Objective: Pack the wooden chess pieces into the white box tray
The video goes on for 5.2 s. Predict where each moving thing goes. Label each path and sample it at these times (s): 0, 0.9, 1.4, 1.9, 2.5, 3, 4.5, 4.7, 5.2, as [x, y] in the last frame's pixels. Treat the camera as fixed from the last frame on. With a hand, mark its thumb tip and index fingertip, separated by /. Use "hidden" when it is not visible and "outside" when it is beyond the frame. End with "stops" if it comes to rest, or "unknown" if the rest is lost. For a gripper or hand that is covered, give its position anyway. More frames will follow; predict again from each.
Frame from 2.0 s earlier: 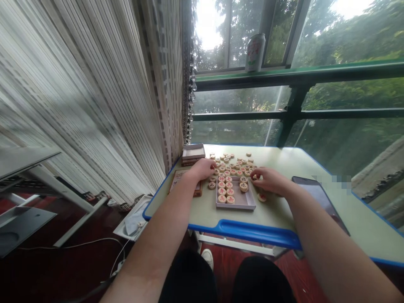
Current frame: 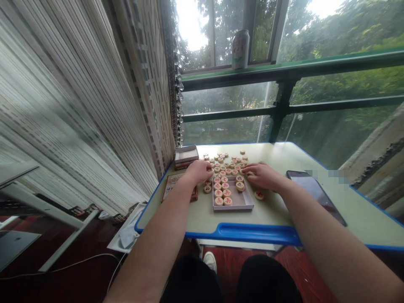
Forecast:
left hand: [212, 172]/[211, 172] [214, 175]/[215, 173] [212, 174]/[213, 171] [213, 174]/[215, 172] [209, 171]/[217, 170] [214, 170]/[219, 172] [205, 170]/[211, 167] [204, 170]/[211, 166] [204, 170]/[208, 163]
right hand: [249, 175]/[242, 172] [245, 174]/[243, 172] [246, 172]/[245, 170] [246, 175]/[243, 171] [252, 178]/[248, 176] [238, 185]/[235, 181] [245, 162]/[246, 162] [244, 161]/[244, 162] [245, 165]/[243, 164]

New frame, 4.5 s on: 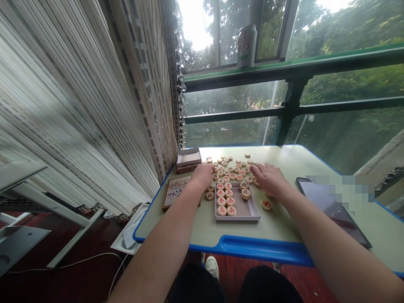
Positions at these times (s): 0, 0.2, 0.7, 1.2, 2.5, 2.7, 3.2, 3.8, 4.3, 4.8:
left hand: [208, 174]/[215, 171] [207, 174]/[214, 169] [207, 174]/[211, 166] [201, 181]/[206, 178] [206, 172]/[210, 170] [207, 171]/[211, 169] [209, 172]/[214, 168] [210, 171]/[214, 167] [211, 171]/[216, 167] [213, 170]/[219, 167]
right hand: [250, 167]/[251, 166] [249, 166]/[250, 166] [250, 169]/[248, 169] [253, 170]/[250, 169] [246, 171]/[246, 166] [245, 170]/[244, 166] [244, 171]/[243, 171] [250, 172]/[241, 167] [267, 174]/[264, 171] [268, 197]/[265, 194]

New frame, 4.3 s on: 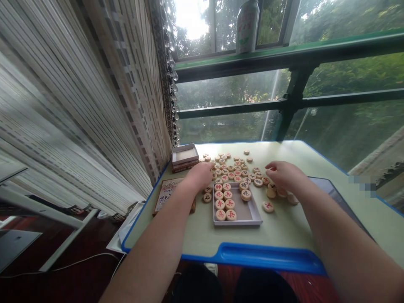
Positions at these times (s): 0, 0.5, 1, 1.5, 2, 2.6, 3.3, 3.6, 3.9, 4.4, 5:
round wooden chess piece with black character: [293, 199] hidden hidden hidden hidden hidden [278, 194] [278, 201] [273, 204] stops
left hand: [209, 171]/[214, 167] [211, 171]/[217, 167] [217, 180]/[227, 182] [220, 181]/[229, 183] [225, 183]/[232, 188] stops
right hand: [269, 174]/[265, 171] [271, 201]/[268, 196] [273, 198]/[263, 196] [266, 194]/[260, 192] [266, 190]/[261, 187] [275, 186]/[272, 185] [277, 187]/[273, 189] [279, 187]/[276, 192] [288, 198]/[283, 193] [283, 196]/[273, 191] [277, 193]/[269, 190]

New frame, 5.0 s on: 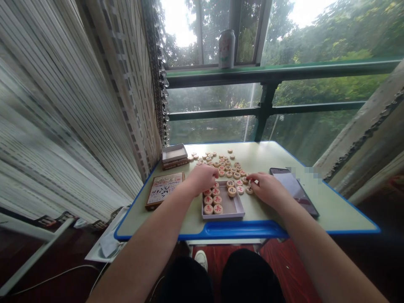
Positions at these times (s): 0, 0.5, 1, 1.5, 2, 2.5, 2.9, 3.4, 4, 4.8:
left hand: [211, 177]/[216, 180] [197, 168]/[205, 166] [200, 169]/[210, 170] [206, 153]/[214, 153] [214, 159]/[220, 158] [221, 158]/[221, 160] [221, 157]/[223, 159] [221, 159]/[223, 160] [216, 154]/[221, 155] [202, 156]/[209, 155]
right hand: [252, 182]/[246, 181] [242, 165]/[233, 162] [232, 160]/[229, 161] [230, 157]/[230, 157] [237, 162]/[235, 162] [232, 161]/[229, 162] [229, 160]/[226, 161] [231, 158]/[228, 161] [228, 160]/[225, 158] [219, 165]/[218, 162]

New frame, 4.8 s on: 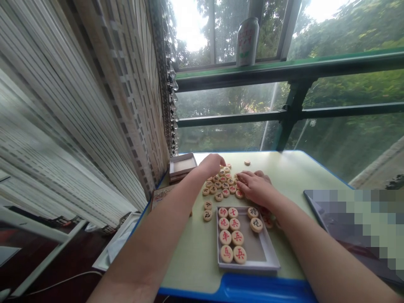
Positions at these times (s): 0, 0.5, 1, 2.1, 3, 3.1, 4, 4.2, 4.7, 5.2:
left hand: [216, 168]/[224, 167] [219, 172]/[222, 171] [217, 173]/[222, 172] [224, 166]/[225, 160] [222, 170]/[220, 167] stops
right hand: [237, 182]/[235, 176] [236, 182]/[235, 178] [236, 184]/[235, 178] [234, 182]/[235, 178] [242, 169]/[244, 162] [241, 170]/[243, 163] [244, 172]/[241, 171] [243, 172]/[240, 171] [243, 173]/[242, 171] [252, 166]/[248, 161]

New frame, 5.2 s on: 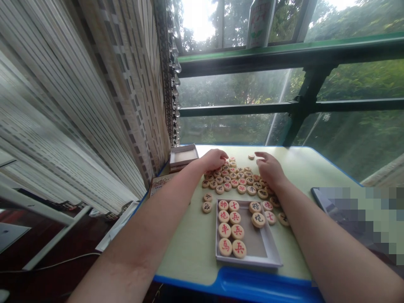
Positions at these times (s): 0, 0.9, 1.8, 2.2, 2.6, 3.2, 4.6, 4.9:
round wooden chess piece: [251, 157] [252, 163] [252, 167] [252, 166] hidden hidden hidden hidden
right hand: [257, 160]/[252, 155] [249, 162]/[247, 160] [258, 168]/[248, 163] [256, 166]/[248, 162] [254, 167]/[247, 165] [252, 166]/[247, 165] [256, 159]/[250, 162] [249, 163]/[245, 165]

